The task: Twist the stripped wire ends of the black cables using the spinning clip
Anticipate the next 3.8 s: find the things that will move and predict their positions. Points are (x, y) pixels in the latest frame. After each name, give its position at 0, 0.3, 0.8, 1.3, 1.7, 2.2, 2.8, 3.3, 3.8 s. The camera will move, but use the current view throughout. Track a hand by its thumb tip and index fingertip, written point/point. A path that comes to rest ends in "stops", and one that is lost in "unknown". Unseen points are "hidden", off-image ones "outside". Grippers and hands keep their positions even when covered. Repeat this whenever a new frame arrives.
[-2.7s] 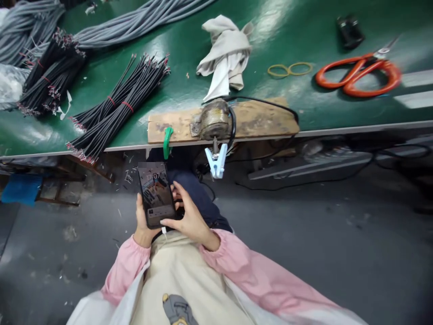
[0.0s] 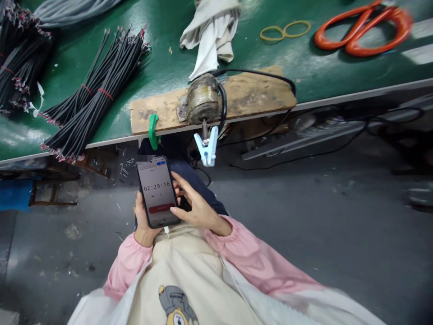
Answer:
black smartphone: (159, 192) (157, 193) (156, 193) (156, 193) (157, 194) (156, 194) (147, 206) stops
left hand: (141, 186)/(162, 181) (139, 186)/(160, 183) (138, 188)/(161, 186) (139, 187)/(160, 185) (139, 187)/(160, 185) (138, 189)/(160, 186) (129, 199)/(153, 194) stops
right hand: (168, 207)/(167, 171) (167, 207)/(165, 173) (168, 208)/(165, 174) (168, 206)/(165, 173) (168, 206)/(165, 174) (168, 204)/(163, 175) (166, 197)/(160, 183) (166, 195)/(161, 184) (165, 195)/(159, 190)

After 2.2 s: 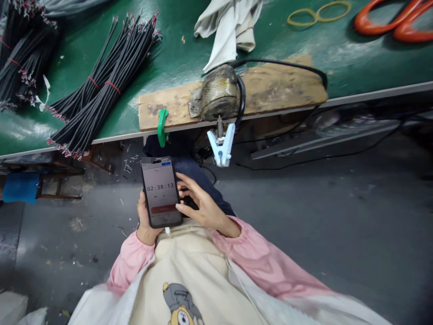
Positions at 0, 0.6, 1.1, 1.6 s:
black smartphone: (162, 192) (152, 204) stops
left hand: (143, 186)/(166, 184) (134, 197)/(158, 191) (134, 198)/(159, 192) (134, 198)/(160, 194)
right hand: (174, 203)/(170, 173) (172, 196)/(166, 181) (172, 193)/(166, 182) (171, 193)/(164, 188)

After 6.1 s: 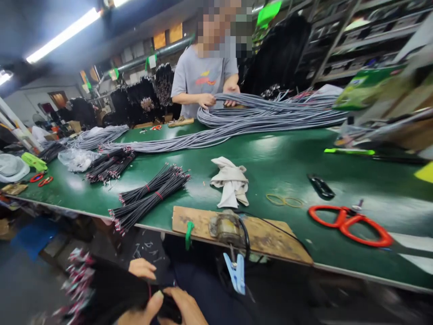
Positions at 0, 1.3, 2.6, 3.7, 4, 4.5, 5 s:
bundle of black cables: (112, 293) (196, 299) (207, 295) (201, 286) (202, 281) (206, 288) (207, 289)
light blue clip: (236, 273) (236, 273) (236, 273) (238, 266) (241, 266) stops
left hand: (153, 286)/(153, 269) (219, 311)/(218, 315) (237, 311)/(235, 313) (233, 297)/(231, 302) (232, 291)/(231, 295) (234, 299)/(238, 307) (223, 299)/(220, 302)
right hand: (160, 322)/(152, 294) (230, 295)/(222, 304) (254, 284)/(245, 297) (256, 247)/(222, 264) (253, 245)/(224, 259) (266, 270)/(239, 281) (258, 300)/(250, 317)

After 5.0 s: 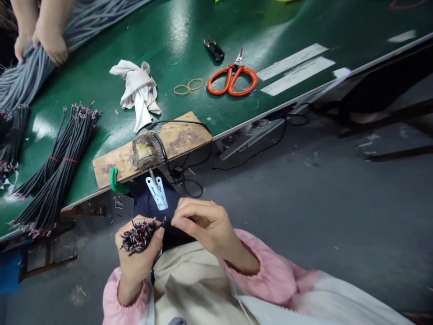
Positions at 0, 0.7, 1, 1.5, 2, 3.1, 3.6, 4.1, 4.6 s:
bundle of black cables: (141, 237) (142, 242) (145, 245) (138, 245) (136, 244) (137, 239) (135, 233) (140, 228) (146, 237)
left hand: (160, 225)/(159, 229) (162, 226)/(162, 232) (162, 225)/(164, 233) (156, 225)/(159, 232) (155, 224)/(157, 231) (162, 228)/(164, 234) (161, 221)/(157, 225) (166, 215)/(163, 219) (172, 225)/(170, 229)
right hand: (173, 220)/(173, 234) (167, 223)/(166, 229) (168, 216)/(169, 232) (165, 217)/(159, 225) (166, 219)/(160, 229) (161, 226)/(164, 231) (147, 177)/(151, 196) (161, 170)/(152, 196) (170, 219)/(167, 226)

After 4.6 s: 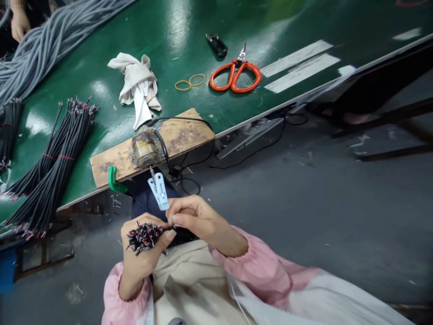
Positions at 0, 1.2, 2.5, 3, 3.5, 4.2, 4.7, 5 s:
bundle of black cables: (145, 237) (142, 236) (141, 228) (140, 239) (137, 237) (140, 232) (146, 243) (147, 244)
left hand: (172, 225)/(170, 229) (171, 228)/(166, 232) (161, 222)/(157, 225) (165, 229)/(163, 240) (164, 224)/(157, 229) (163, 215)/(161, 225) (170, 228)/(169, 232) (171, 231)/(169, 235)
right hand: (171, 220)/(168, 226) (168, 223)/(169, 226) (177, 259)/(170, 261) (165, 219)/(160, 222) (162, 185)/(161, 199) (177, 181)/(169, 199) (169, 221)/(174, 232) (180, 219)/(175, 225)

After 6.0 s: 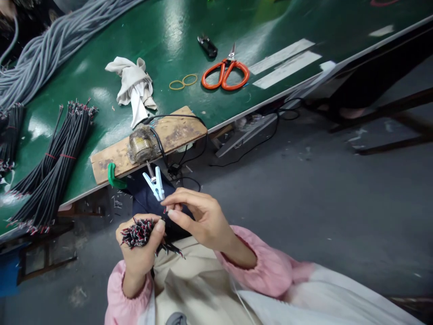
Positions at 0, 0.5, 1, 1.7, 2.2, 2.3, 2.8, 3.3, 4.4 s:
right hand: (163, 210)/(161, 213) (169, 206)/(169, 218) (171, 205)/(167, 211) (177, 209)/(165, 212) (163, 206)/(162, 211) (166, 206)/(164, 212) (173, 213)/(161, 207) (170, 210)/(168, 216) (158, 187)/(164, 196)

